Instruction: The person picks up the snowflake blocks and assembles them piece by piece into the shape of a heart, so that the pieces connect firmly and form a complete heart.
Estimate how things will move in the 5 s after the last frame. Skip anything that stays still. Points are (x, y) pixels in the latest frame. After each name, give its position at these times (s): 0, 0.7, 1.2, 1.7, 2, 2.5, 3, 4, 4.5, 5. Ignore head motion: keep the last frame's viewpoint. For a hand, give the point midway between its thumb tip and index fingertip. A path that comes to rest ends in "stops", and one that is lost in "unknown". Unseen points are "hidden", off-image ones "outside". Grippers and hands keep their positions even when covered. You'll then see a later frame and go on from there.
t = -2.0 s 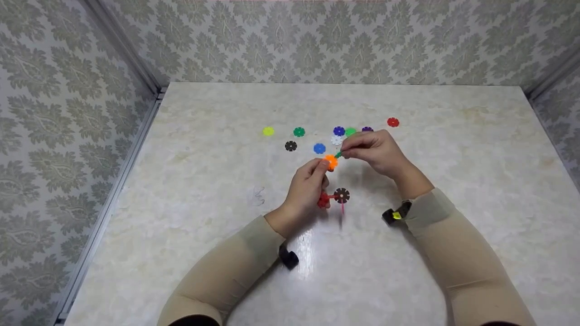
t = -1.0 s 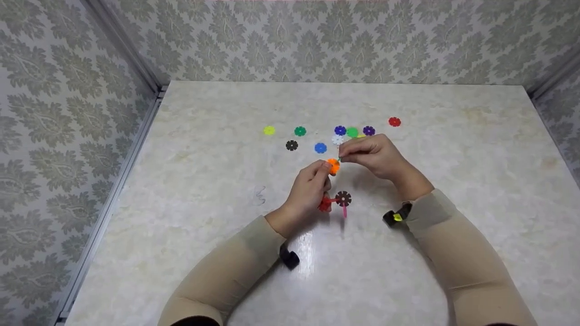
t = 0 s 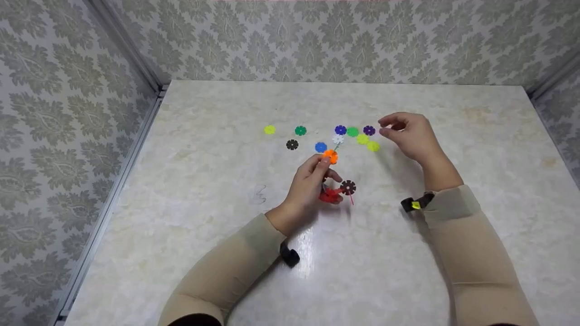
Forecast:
multicolored snowflake block assembly: (330, 181) (328, 187) (328, 193) (328, 193) (328, 194) (327, 195) (326, 198) (324, 189) (322, 186) (320, 184)
dark green snowflake block: (336, 148) (323, 155) (330, 157) (332, 158) (334, 159) (331, 160) (336, 163) (331, 159) (328, 157) (323, 154)
yellow snowflake block: (373, 147) (372, 146) (359, 144) (341, 147) (339, 150) (335, 152) (339, 155) (334, 151) (332, 149) (327, 146)
right hand: (372, 126) (369, 146) (355, 138) (336, 141) (334, 144) (331, 147) (333, 149) (329, 145) (353, 127) (359, 144)

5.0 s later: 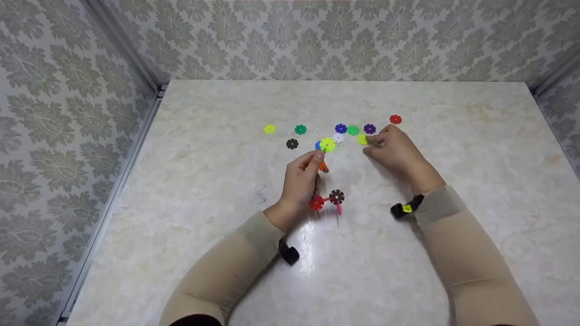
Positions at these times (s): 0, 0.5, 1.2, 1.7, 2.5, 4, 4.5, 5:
yellow snowflake block: (327, 145) (327, 146) (332, 152) (332, 154) (332, 156) (322, 146) (321, 146) (325, 149)
yellow snowflake block: (362, 139) (366, 142) (344, 142) (339, 147) (338, 150) (327, 139) (325, 138) (329, 142)
purple snowflake block: (370, 129) (370, 129) (370, 129) (370, 129) (370, 129) (369, 128) (367, 129) (356, 124)
right hand: (360, 143) (358, 146) (341, 137) (336, 144) (335, 147) (362, 128) (358, 130) (350, 122)

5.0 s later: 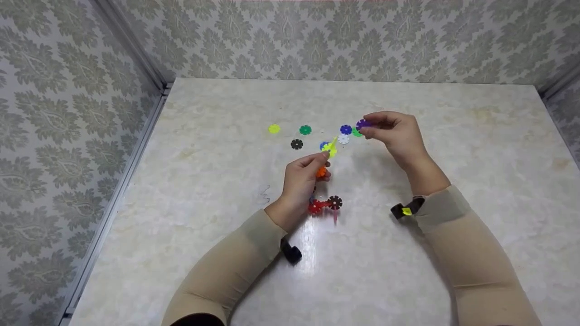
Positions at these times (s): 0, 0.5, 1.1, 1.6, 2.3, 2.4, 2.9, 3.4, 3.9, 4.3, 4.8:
multicolored snowflake block assembly: (320, 184) (321, 186) (321, 186) (316, 181) (315, 182) (315, 182) (316, 181) (317, 176) (315, 168) (313, 167) (311, 164)
dark green snowflake block: hidden hidden hidden (324, 158) (324, 160) (324, 161) (326, 159) (324, 157) (318, 150) (316, 148) (311, 142)
yellow snowflake block: (330, 150) (333, 154) (334, 154) (332, 151) (332, 152) (332, 153) (334, 151) (330, 147) (323, 139) (318, 137) (314, 135)
yellow snowflake block: (334, 143) (339, 145) (341, 147) (340, 144) (340, 145) (341, 146) (341, 143) (337, 139) (328, 130) (324, 127) (320, 125)
purple snowflake block: (362, 126) (350, 135) (350, 138) (349, 138) (348, 138) (349, 141) (348, 136) (344, 131) (335, 121) (329, 118) (324, 115)
left hand: (324, 154) (328, 156) (328, 155) (322, 155) (323, 154) (323, 154) (324, 153) (322, 148) (314, 143) (311, 140) (308, 139)
right hand: (356, 123) (344, 128) (343, 131) (343, 132) (342, 135) (342, 136) (342, 132) (347, 124) (390, 111) (392, 125) (388, 129)

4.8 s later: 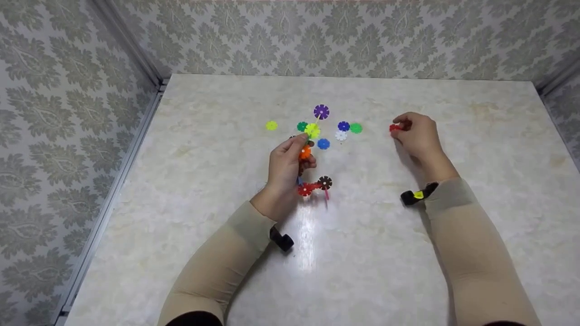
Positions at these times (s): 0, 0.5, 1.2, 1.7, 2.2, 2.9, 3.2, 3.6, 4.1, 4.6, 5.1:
multicolored snowflake block assembly: (308, 161) (305, 154) (285, 146) (291, 148) (298, 150) (304, 153) stops
dark green snowflake block: (308, 139) (303, 133) (276, 123) (283, 126) (293, 128) (302, 132) stops
yellow snowflake block: (312, 131) (306, 123) (275, 112) (283, 116) (294, 117) (306, 121) (305, 121) (299, 117) stops
yellow snowflake block: (317, 121) (310, 112) (274, 101) (282, 105) (296, 106) (309, 110) (308, 110) (301, 105) stops
purple snowflake block: (322, 111) (313, 102) (273, 91) (282, 94) (297, 96) (312, 102) (311, 101) (304, 95) stops
red snowflake block: (396, 128) (357, 151) (333, 175) (336, 171) (341, 167) (343, 168) (342, 165) (341, 159) stops
light green snowflake block: (356, 128) (356, 128) (356, 128) (356, 128) (356, 128) (356, 128) (356, 128) (356, 128) (356, 128) (360, 131) (351, 139)
left hand: (305, 136) (307, 132) (283, 121) (290, 125) (305, 131) (314, 139) (314, 138) stops
right hand: (386, 126) (351, 149) (332, 177) (335, 173) (340, 168) (340, 170) (339, 167) (348, 142) (354, 122) (352, 131) (346, 132)

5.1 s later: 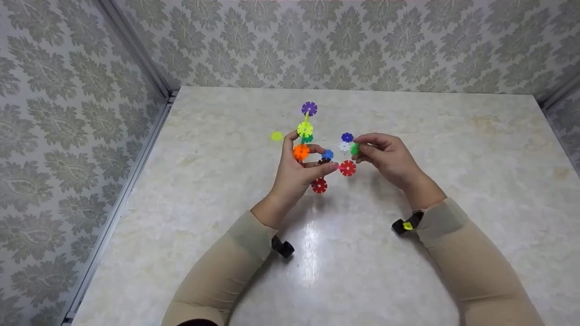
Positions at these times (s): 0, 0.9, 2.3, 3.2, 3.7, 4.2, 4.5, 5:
purple snowflake block: (309, 109) (311, 112) (313, 118) (312, 119) (316, 120) (312, 116) (307, 115) (299, 112)
right hand: (350, 143) (349, 148) (341, 164) (343, 160) (345, 164) (343, 159) (349, 143) (357, 130)

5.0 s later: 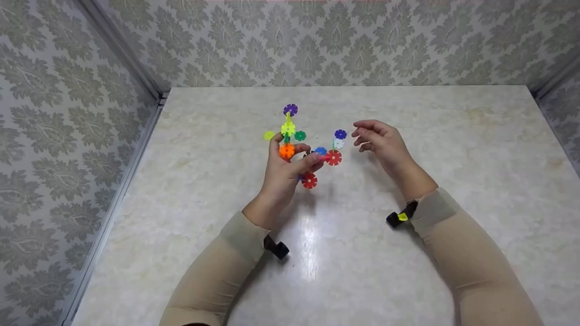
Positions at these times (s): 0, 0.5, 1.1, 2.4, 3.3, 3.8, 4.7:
multicolored snowflake block assembly: (296, 159) (295, 158) (298, 159) (311, 164) stops
dark green snowflake block: (287, 140) (284, 139) (289, 140) (305, 144) (301, 143) stops
yellow snowflake block: (288, 129) (285, 128) (290, 129) (309, 132) (304, 132) stops
yellow snowflake block: (288, 119) (286, 117) (290, 118) (312, 121) (307, 120) stops
purple snowflake block: (290, 110) (287, 109) (292, 108) (316, 110) (309, 109) stops
red snowflake block: (333, 158) (331, 156) (334, 160) (345, 179) (345, 175) stops
light green snowflake block: (334, 145) (332, 144) (335, 147) (351, 168) (348, 165) stops
dark blue snowflake block: (340, 134) (340, 134) (342, 131) (359, 149) (349, 152) stops
left hand: (297, 140) (295, 140) (301, 141) (318, 152) (315, 149) stops
right hand: (349, 126) (337, 128) (338, 132) (358, 145) (346, 153) (343, 158) (348, 139)

